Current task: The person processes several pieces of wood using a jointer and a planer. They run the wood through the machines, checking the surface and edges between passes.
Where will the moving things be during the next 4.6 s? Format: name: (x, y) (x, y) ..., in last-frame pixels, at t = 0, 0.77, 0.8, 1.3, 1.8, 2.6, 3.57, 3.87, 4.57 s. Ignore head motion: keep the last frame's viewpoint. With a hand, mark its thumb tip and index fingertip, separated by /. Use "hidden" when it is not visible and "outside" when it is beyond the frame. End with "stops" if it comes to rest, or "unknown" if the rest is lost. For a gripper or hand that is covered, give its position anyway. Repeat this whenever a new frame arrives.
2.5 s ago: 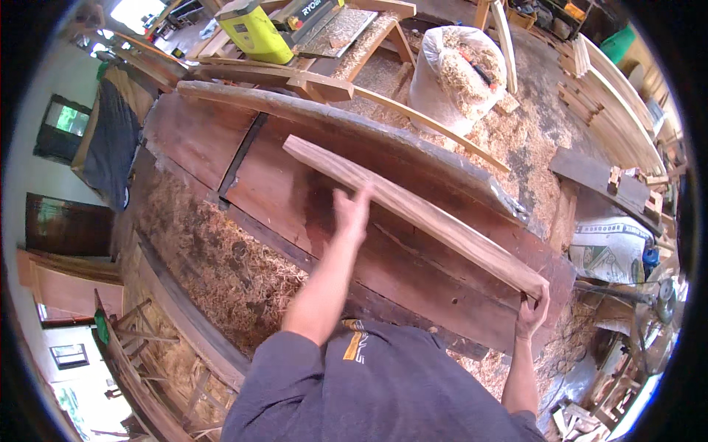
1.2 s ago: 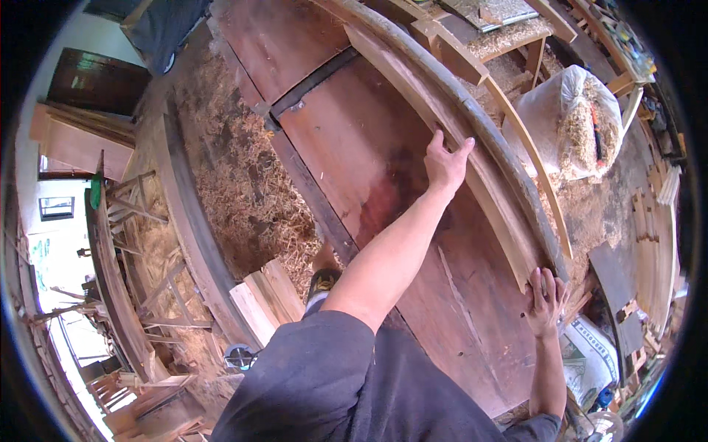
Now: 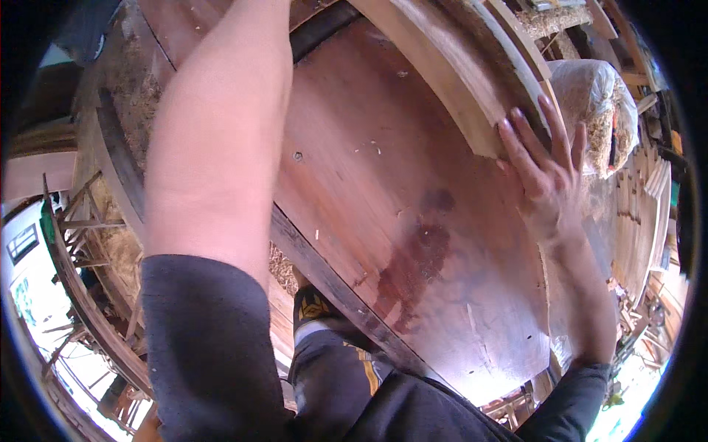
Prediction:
long pale wooden plank: (426, 39) (381, 10) (380, 10) (365, 4) outside (232, 250) (429, 321) (428, 317) (508, 287)
left hand: outside outside outside outside outside (145, 139)/(202, 107) (440, 98)/(408, 66) (520, 321)/(513, 316) (512, 292)/(499, 265)
right hand: (511, 160)/(504, 124) (435, 48)/(417, 2) (427, 48)/outside outside outside (359, 413)/(342, 414) (482, 400)/(498, 394) (483, 397)/(498, 391) (515, 375)/(531, 371)

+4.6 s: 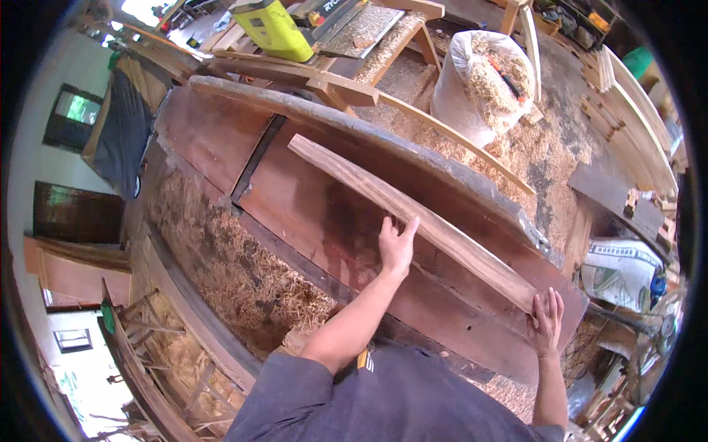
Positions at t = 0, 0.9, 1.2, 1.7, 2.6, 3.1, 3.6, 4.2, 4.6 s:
long pale wooden plank: (420, 219) (414, 182) (391, 167) (344, 145) (262, 114) (244, 105) (219, 98) (181, 157) (156, 231)
left hand: (411, 213)/(397, 206) (395, 164)/(382, 160) (369, 151)/(360, 147) (304, 124)/(302, 126) (277, 113)/(275, 120) (254, 105)/(251, 112) (226, 97)/(220, 99) (172, 183)/(182, 176) (137, 247)/(157, 232)
right hand: (535, 316)/(540, 296) (542, 274)/(538, 258) (525, 259)/(518, 240) (459, 213)/(443, 192) (388, 153)/(404, 138) (395, 156)/(408, 139) (404, 160)/(411, 138) (408, 152)/(419, 136) (230, 249)/(235, 216)

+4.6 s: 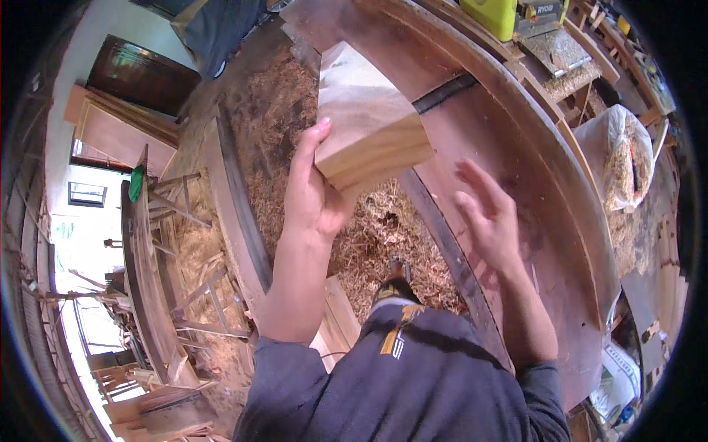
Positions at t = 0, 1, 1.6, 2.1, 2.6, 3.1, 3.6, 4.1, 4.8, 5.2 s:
long pale wooden plank: (365, 116) (488, 287) (507, 326) (566, 257) (573, 221) (554, 178) (523, 129) (484, 83) (450, 58) (449, 61)
left hand: (320, 120)/(351, 116) (467, 264)/(467, 255) (543, 341)/(531, 344) (574, 233)/(547, 221) (559, 174)/(537, 171) (532, 129)/(510, 127) (485, 77)/(470, 79) (446, 39)/(435, 43) (406, 17)/(402, 21) (410, 17)/(404, 23)
right hand: (454, 198)/(465, 163) (545, 404)/(542, 395) (547, 428)/(544, 424) (590, 371)/(597, 367) (593, 333)/(599, 321) (590, 301)/(594, 285) (575, 246)/(573, 226) (545, 173)/(540, 154) (502, 107)/(493, 92) (483, 86)/(471, 71)

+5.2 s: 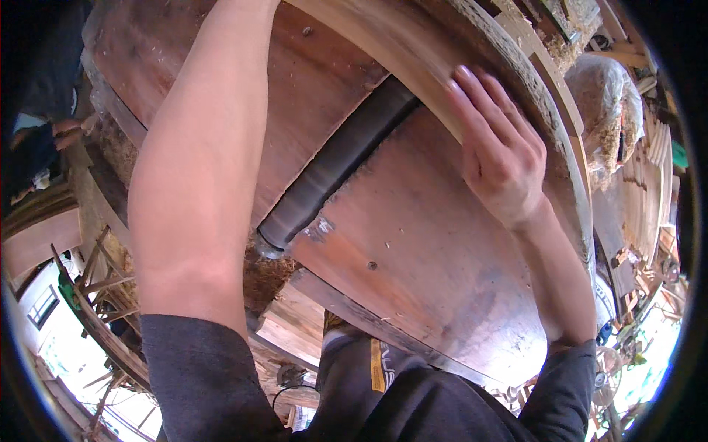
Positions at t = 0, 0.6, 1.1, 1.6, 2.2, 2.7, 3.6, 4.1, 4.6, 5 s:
long pale wooden plank: (365, 28) (295, 1) (170, 21) (268, 168) (454, 332) (442, 342) (406, 314) (362, 282) (311, 252) (275, 255)
left hand: outside outside (376, 345)/(378, 327) (361, 354)/(349, 330) (462, 324)/(424, 326) (439, 310)/(390, 308) (374, 243)/(297, 224) (287, 157)/(214, 143) (351, 279)/(330, 257) (400, 296)/(381, 287)
right hand: (476, 119)/(450, 83) (328, 10)/outside (247, 48)/(236, 12) (409, 272)/(401, 258) (495, 380)/(503, 372) (487, 380)/(495, 373) (467, 369)/(476, 360) (440, 353)/(449, 342) (397, 322)/(401, 311) (346, 292)/(346, 263)

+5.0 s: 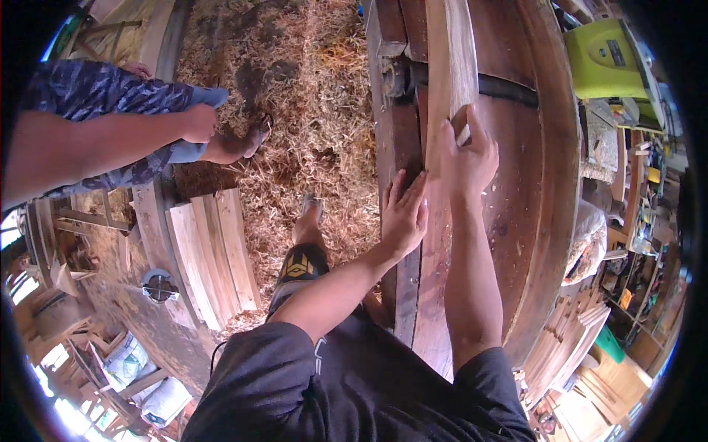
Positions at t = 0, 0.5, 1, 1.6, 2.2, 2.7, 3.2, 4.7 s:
long pale wooden plank: (451, 61) (448, 33) (434, 3) (519, 89) (576, 280) (589, 275) (597, 325) (155, 36)
left hand: (423, 202)/(424, 175) (427, 203)/(428, 176) (427, 206)/(427, 178) (448, 165)/(476, 148) (490, 341)/(525, 304) (536, 273)/(543, 245) (581, 318)/(592, 279) (179, 214)/(170, 175)
right hand: (449, 125)/(469, 107) (447, 72)/(468, 61) (437, 29)/(457, 23) (584, 179)/(551, 152) (536, 350)/(598, 318) (545, 368)/(567, 335) (543, 379)/(543, 356) (503, 180)/(517, 162)

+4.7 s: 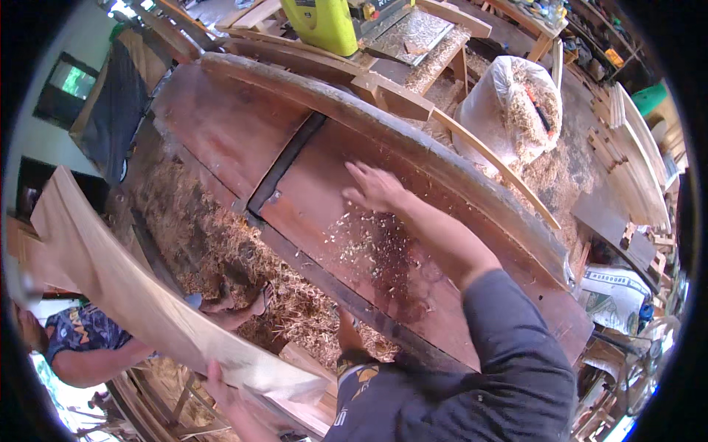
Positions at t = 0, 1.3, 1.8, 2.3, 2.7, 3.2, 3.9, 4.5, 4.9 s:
long pale wooden plank: (149, 304) (414, 241) (472, 235) (475, 216) (461, 205) (439, 192) (430, 179) (414, 171) (397, 159)
left hand: (210, 362)/(201, 351) (432, 265)/(422, 261) (477, 228)/(442, 229) (464, 194)/(434, 196) (446, 181)/(415, 186) (425, 164)/(395, 168) (402, 152)/(373, 158) (380, 138)/(353, 145) (357, 124)/(332, 129)
right hand: (348, 193)/(352, 167) (539, 291)/(542, 273) (554, 320)/(562, 297) (558, 294)/(559, 283) (550, 287)/(550, 273) (539, 275)/(535, 263) (529, 266)/(521, 251) (513, 251)/(503, 237) (495, 238)/(484, 220)

